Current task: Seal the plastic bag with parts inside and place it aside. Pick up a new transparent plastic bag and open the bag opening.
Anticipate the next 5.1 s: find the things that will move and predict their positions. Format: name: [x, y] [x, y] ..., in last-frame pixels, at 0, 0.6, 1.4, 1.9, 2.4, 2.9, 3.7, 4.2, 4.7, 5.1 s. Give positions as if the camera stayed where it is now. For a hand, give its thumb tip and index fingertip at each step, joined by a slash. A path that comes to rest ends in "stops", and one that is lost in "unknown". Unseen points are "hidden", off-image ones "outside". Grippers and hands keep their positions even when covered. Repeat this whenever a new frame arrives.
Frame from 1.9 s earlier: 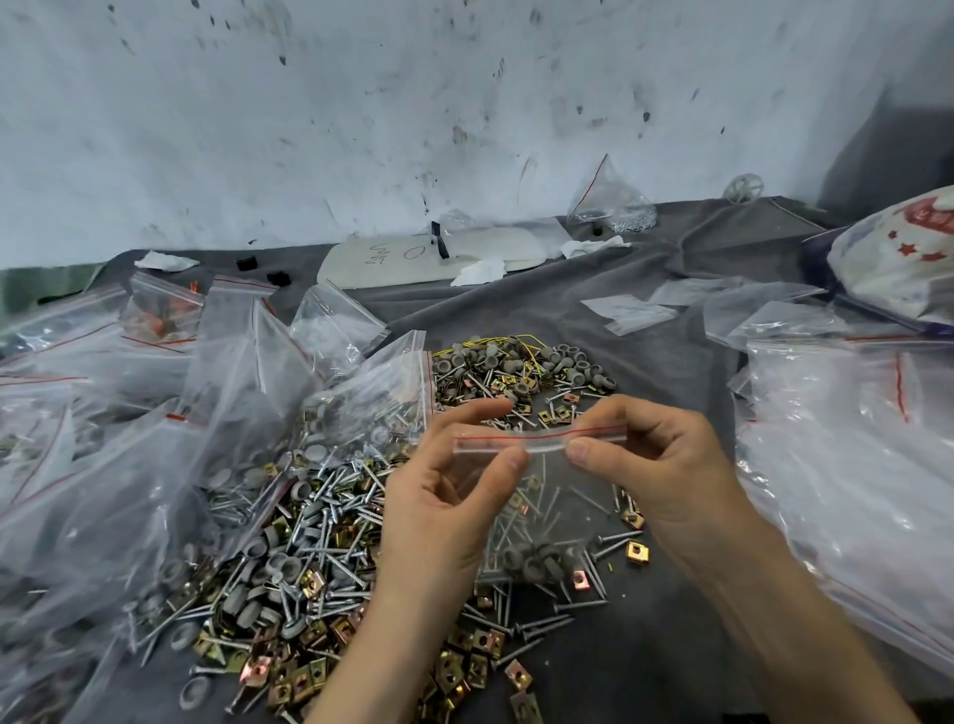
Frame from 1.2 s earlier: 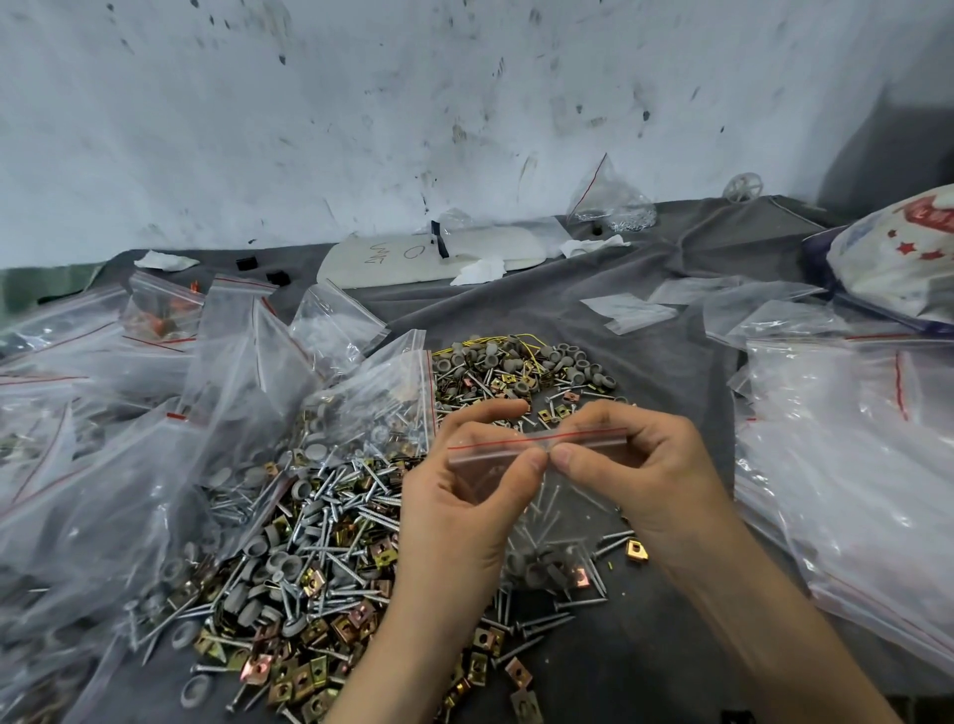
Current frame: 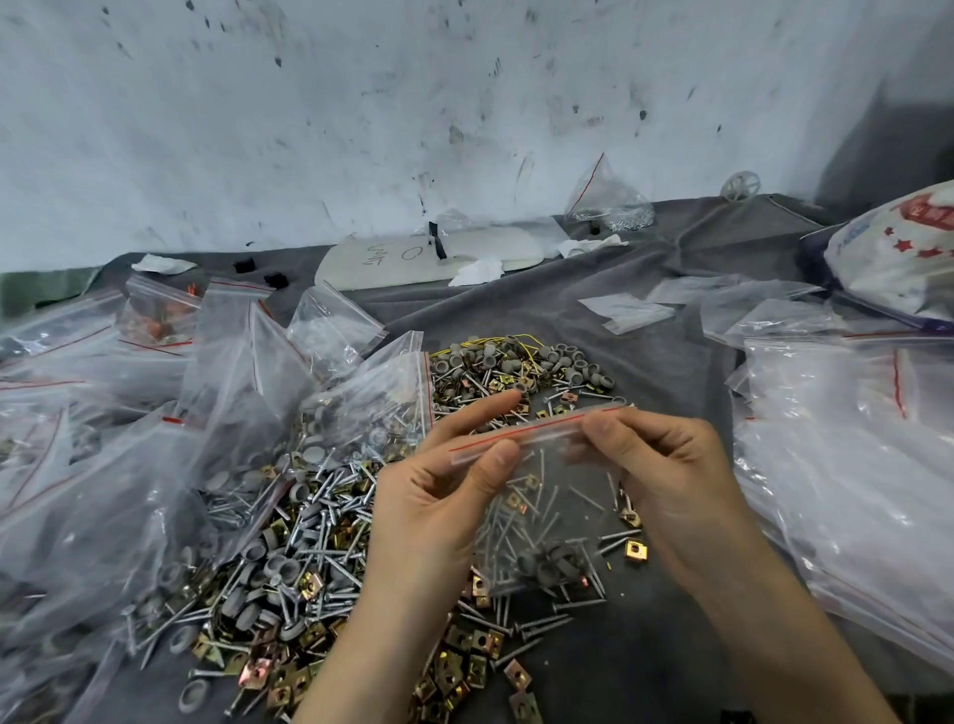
clear zip bag filled with hardware: [540, 505] [543, 501] [384, 350] [369, 381] stops
transparent zip bag with red strip: hidden hidden hidden hidden hidden [808, 400] [668, 536] [631, 525] [582, 595] [584, 605]
left hand: [512, 443]/[532, 424] [493, 435]/[542, 402] [380, 393]/[385, 375] [507, 445]/[496, 368] [481, 439]/[491, 382] [475, 430]/[491, 385] [559, 500]/[549, 413] [544, 488]/[530, 404] [556, 501]/[557, 465] [559, 504]/[560, 485]
right hand: [588, 421]/[557, 420] [588, 436]/[557, 429] [651, 432]/[631, 417] [711, 459]/[721, 461] [701, 454]/[717, 441] [699, 401]/[713, 362] [713, 487]/[732, 484] [725, 459]/[718, 460] [571, 510]/[558, 496] [586, 496]/[573, 496]

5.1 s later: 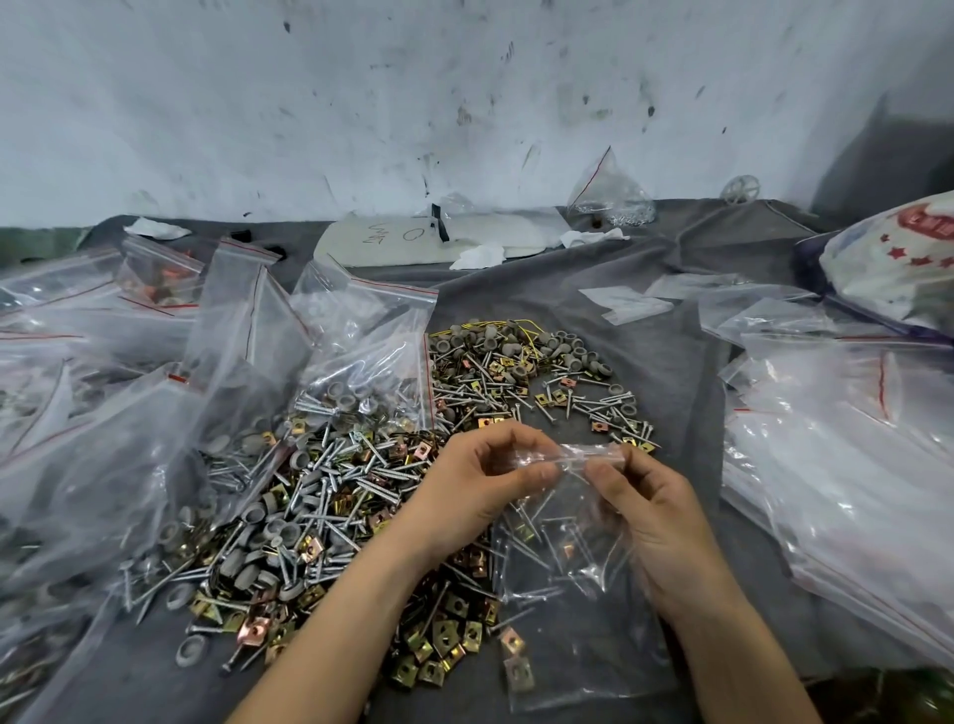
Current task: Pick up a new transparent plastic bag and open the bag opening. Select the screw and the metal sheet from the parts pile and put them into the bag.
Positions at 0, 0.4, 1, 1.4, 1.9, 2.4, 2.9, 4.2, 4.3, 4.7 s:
transparent zip bag with red strip: [581, 575] [638, 580] [589, 518] [556, 508] [551, 500] [544, 480] [547, 494] [533, 477] stops
silver screw: hidden hidden hidden hidden hidden hidden hidden hidden [558, 372] [519, 393]
left hand: [561, 478]/[563, 460] [557, 456]/[536, 480] [501, 400]/[505, 445] [509, 429]/[508, 453] [498, 427]/[512, 441] [477, 415]/[494, 421] [489, 420]/[503, 430] [471, 412]/[488, 416] [478, 415]/[494, 420] [481, 418]/[495, 426]
right hand: [588, 471]/[574, 472] [588, 465]/[574, 491] [583, 410]/[586, 425] [519, 435]/[527, 438] [517, 362]/[517, 349] [566, 479]/[562, 463] [533, 348]/[527, 336] [575, 437]/[566, 431] [577, 376]/[567, 362] [525, 381]/[499, 378]

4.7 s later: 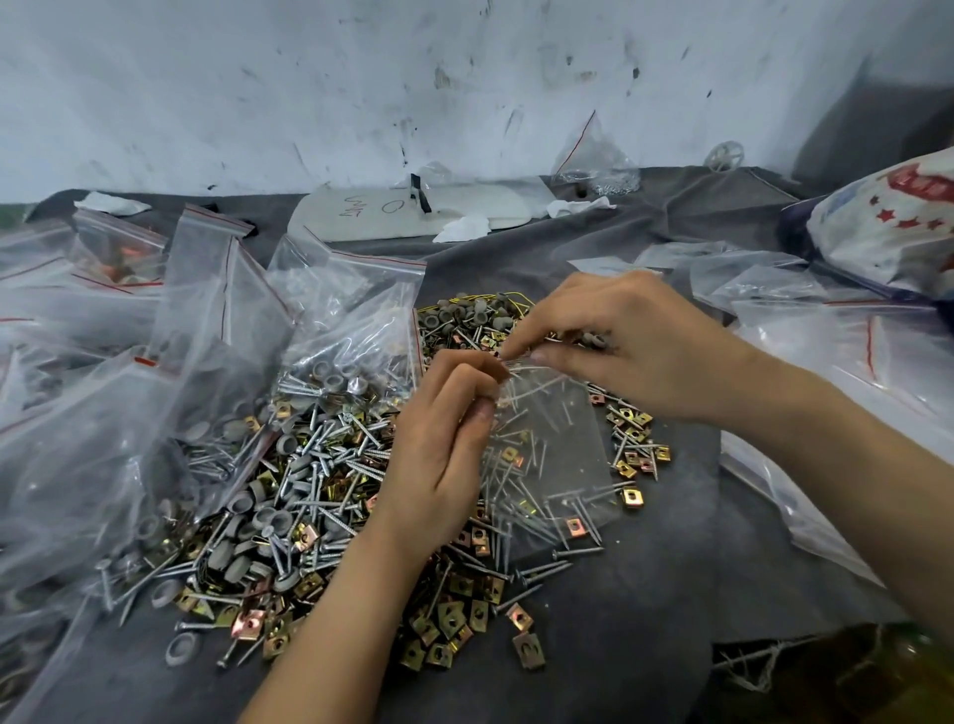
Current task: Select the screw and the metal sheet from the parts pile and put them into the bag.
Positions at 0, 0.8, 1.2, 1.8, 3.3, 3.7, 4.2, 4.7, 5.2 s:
transparent zip bag with red strip: [543, 451] [537, 447] [538, 442] [537, 443] [512, 398] [533, 404] [516, 393] stops
left hand: [481, 393]/[495, 402] [471, 388]/[489, 396] [471, 385]/[487, 395] [474, 386]/[490, 391] [420, 367]/[440, 359] [457, 374]/[472, 367] [442, 364]/[461, 362] [448, 372]/[462, 363] [452, 374]/[464, 363]
right hand: [526, 353]/[499, 351] [543, 468]/[528, 457] [559, 422]/[555, 414] [575, 362]/[566, 352] [576, 367]/[559, 348] [463, 334]/[455, 312] [569, 425]/[568, 426] [605, 470]/[574, 473] [595, 502]/[594, 488]

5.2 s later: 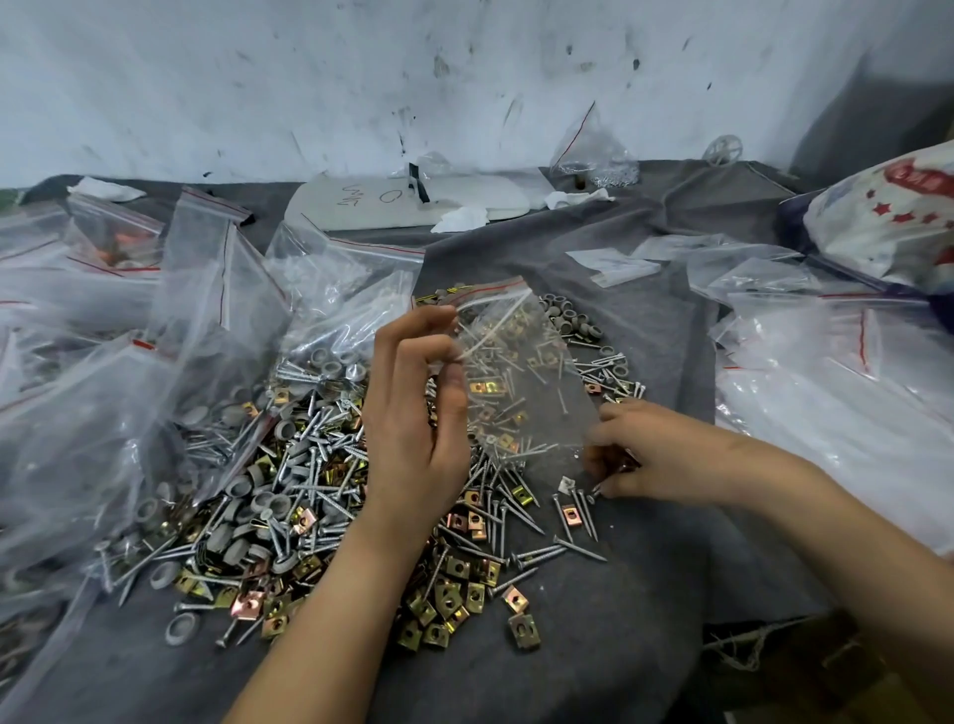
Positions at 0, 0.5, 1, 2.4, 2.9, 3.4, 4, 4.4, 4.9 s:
transparent zip bag with red strip: [516, 372] [530, 380] [525, 376] [494, 366] [499, 367] [530, 384] [501, 367] [505, 369] [530, 389]
silver screw: [604, 484] [597, 261] hidden hidden hidden hidden hidden hidden hidden
square brass metal clip: [571, 515] [571, 515] [571, 515] hidden hidden [531, 414] hidden hidden hidden
left hand: [451, 359]/[463, 348] [464, 361]/[478, 354] [454, 358]/[468, 348] [434, 348]/[448, 341] [452, 348]/[460, 342] [494, 370]/[507, 362] [449, 352]/[459, 345] [455, 355]/[464, 345] [496, 371]/[511, 363]
right hand: [591, 488]/[590, 475] [582, 247]/[592, 213] [545, 247]/[532, 228] [557, 513]/[544, 502] [553, 476]/[547, 458] [554, 316]/[538, 289] [513, 490]/[495, 475] [523, 499]/[509, 490] [521, 330]/[512, 312]

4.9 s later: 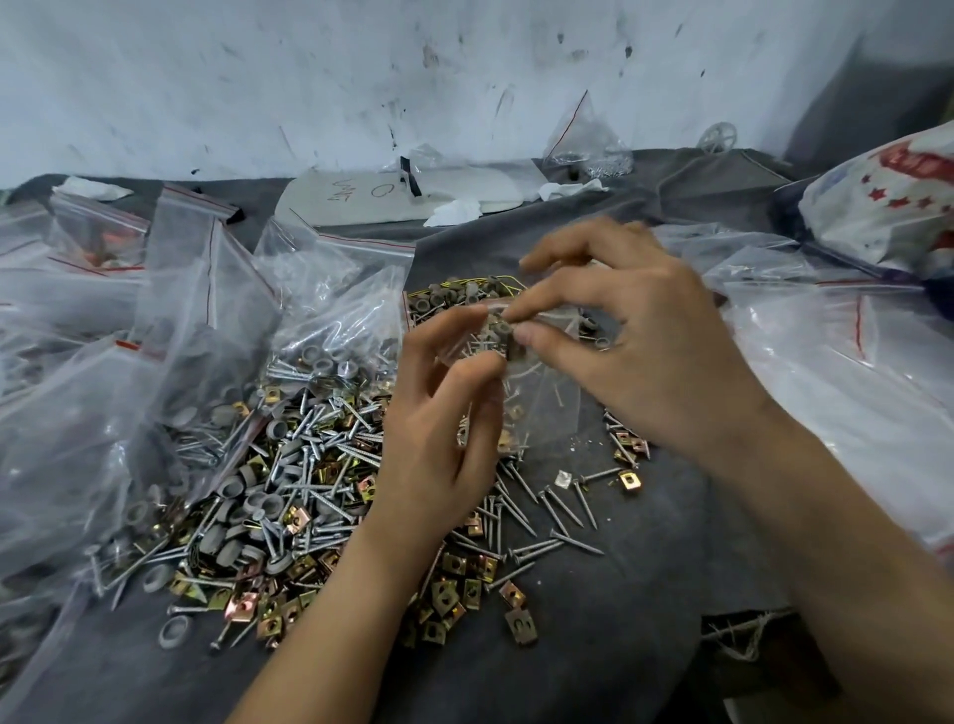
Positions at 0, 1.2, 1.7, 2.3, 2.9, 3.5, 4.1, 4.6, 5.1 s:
transparent zip bag with red strip: [523, 384] [490, 359] [492, 360] [491, 361] [510, 372] [498, 363] [467, 348] [491, 360] [488, 356]
square brass metal clip: hidden hidden hidden [525, 413] [573, 370] hidden hidden hidden hidden
left hand: [488, 365]/[503, 357] [438, 347]/[447, 337] [439, 347]/[451, 338] [442, 348]/[452, 340] [472, 357]/[482, 347] [440, 338]/[451, 327] [405, 331]/[416, 320] [434, 338]/[449, 328] [430, 336]/[443, 327]
right hand: [512, 323]/[503, 305] [447, 508]/[425, 465] [444, 495]/[450, 465] [532, 428]/[517, 404] [562, 385]/[558, 360] [568, 298]/[555, 266] [514, 417]/[511, 404] [464, 248]/[464, 234] [574, 364]/[565, 361]

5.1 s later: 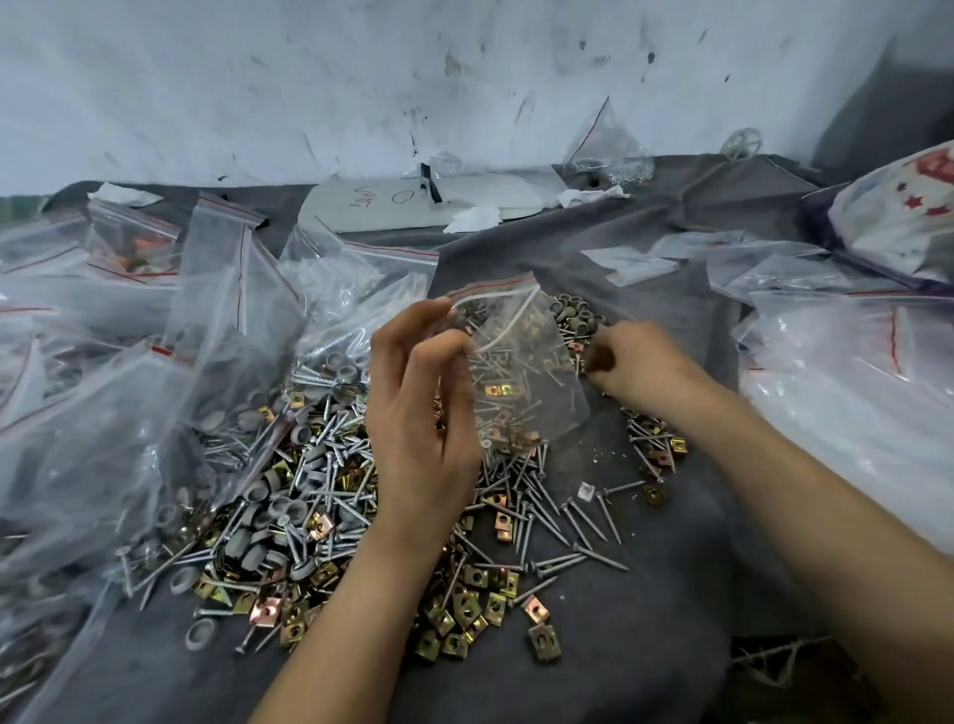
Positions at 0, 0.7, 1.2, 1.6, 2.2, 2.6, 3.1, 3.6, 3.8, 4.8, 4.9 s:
round gray plastic cap: hidden hidden hidden hidden hidden hidden hidden hidden [609, 328] [528, 449] [527, 448]
left hand: [457, 346]/[470, 337] [468, 355]/[483, 345] [464, 355]/[479, 344] [460, 349]/[475, 341] [462, 352]/[477, 342] [462, 350]/[477, 343] [461, 352]/[475, 343] [420, 342]/[433, 330] [417, 342]/[431, 327] [463, 354]/[473, 341] [454, 353]/[466, 339]
right hand: [596, 373]/[587, 371] [568, 252]/[566, 238] [551, 289]/[543, 283] [503, 386]/[514, 391] [500, 393]/[506, 392] [510, 232]/[509, 230] [613, 235]/[599, 233] [604, 330]/[598, 319] [610, 338]/[604, 327] [598, 267]/[590, 260] [616, 300]/[592, 285]

